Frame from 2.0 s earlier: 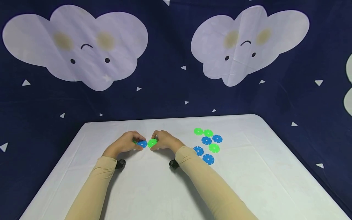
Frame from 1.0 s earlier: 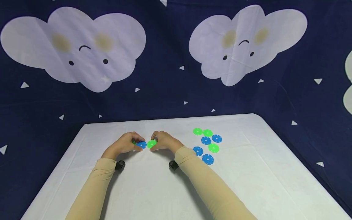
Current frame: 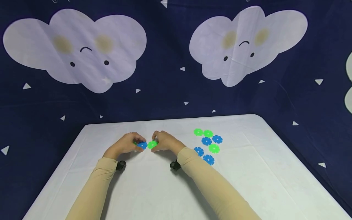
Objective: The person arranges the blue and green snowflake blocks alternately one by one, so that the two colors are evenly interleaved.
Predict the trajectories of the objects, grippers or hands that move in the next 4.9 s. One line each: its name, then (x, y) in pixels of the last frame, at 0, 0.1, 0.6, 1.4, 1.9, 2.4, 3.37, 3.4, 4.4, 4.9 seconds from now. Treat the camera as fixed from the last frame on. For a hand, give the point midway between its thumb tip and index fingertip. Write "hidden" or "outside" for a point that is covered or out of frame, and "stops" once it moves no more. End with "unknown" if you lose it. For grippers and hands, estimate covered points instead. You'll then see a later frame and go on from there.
blue snowflake block: (199, 152) (199, 152) (199, 152) (199, 152) (198, 152) (198, 152) (198, 151) (198, 151) (197, 151) (191, 147)
left hand: (145, 146) (145, 146) (146, 146) (156, 144) (156, 145) (155, 146) stops
right hand: (152, 145) (154, 144) (169, 139) (195, 146) (198, 152) (198, 153) (198, 153) (198, 153) (196, 153) (190, 148)

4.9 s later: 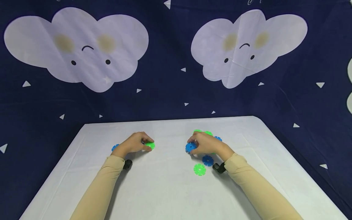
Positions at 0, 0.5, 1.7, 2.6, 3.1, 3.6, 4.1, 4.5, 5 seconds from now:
blue snowflake block: (191, 148) (180, 145) (162, 145) stops
left hand: (153, 146) (152, 146) (152, 146) (152, 146) (152, 146) (152, 146) (153, 146) (158, 144) (160, 146)
right hand: (190, 149) (180, 145) (160, 146) (160, 147) (159, 147) (159, 147) (159, 145) (170, 141) (189, 151)

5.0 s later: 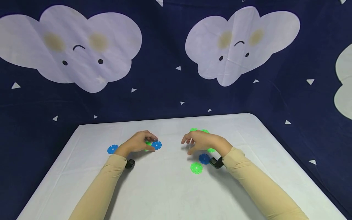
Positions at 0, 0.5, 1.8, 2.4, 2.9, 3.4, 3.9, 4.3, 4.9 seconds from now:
green snowflake block: (196, 167) (196, 167) (195, 166) (193, 165) (192, 164) (191, 163) (189, 158) (189, 157) (185, 154)
right hand: (186, 150) (195, 166) (196, 168) (195, 167) (193, 166) (192, 166) (190, 161) (190, 160) (184, 156)

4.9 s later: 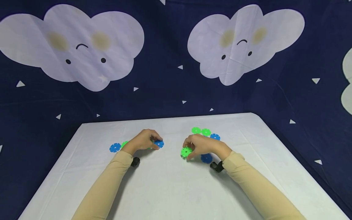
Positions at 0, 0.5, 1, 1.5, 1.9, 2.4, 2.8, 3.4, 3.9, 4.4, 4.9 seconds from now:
green snowflake block: (186, 153) (181, 148) (174, 145) (171, 143) stops
right hand: (186, 155) (180, 150) (172, 147) (170, 145) (170, 144) (170, 144) (170, 145) (169, 145) (169, 144) (168, 145) (169, 141)

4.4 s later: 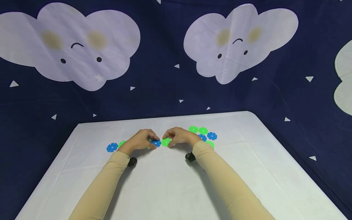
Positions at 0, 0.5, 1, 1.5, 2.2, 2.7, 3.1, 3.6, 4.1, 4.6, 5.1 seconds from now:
left hand: (158, 145) (158, 145) (161, 143) (166, 143) (167, 143) (168, 143) (168, 144) (168, 144) (167, 144) stops
right hand: (166, 144) (166, 140) (185, 143) (198, 154) (203, 159) stops

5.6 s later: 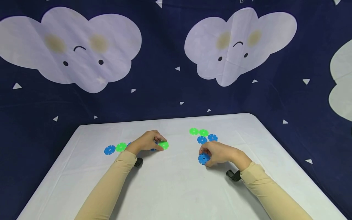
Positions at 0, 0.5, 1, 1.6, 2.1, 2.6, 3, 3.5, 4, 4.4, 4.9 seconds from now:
blue snowflake block: (204, 159) (199, 155) (192, 151) (183, 146) (177, 145) stops
right hand: (204, 161) (199, 158) (192, 152) (183, 148) (176, 146) (174, 146) (174, 147) (173, 147) (173, 147) (180, 139) (193, 131)

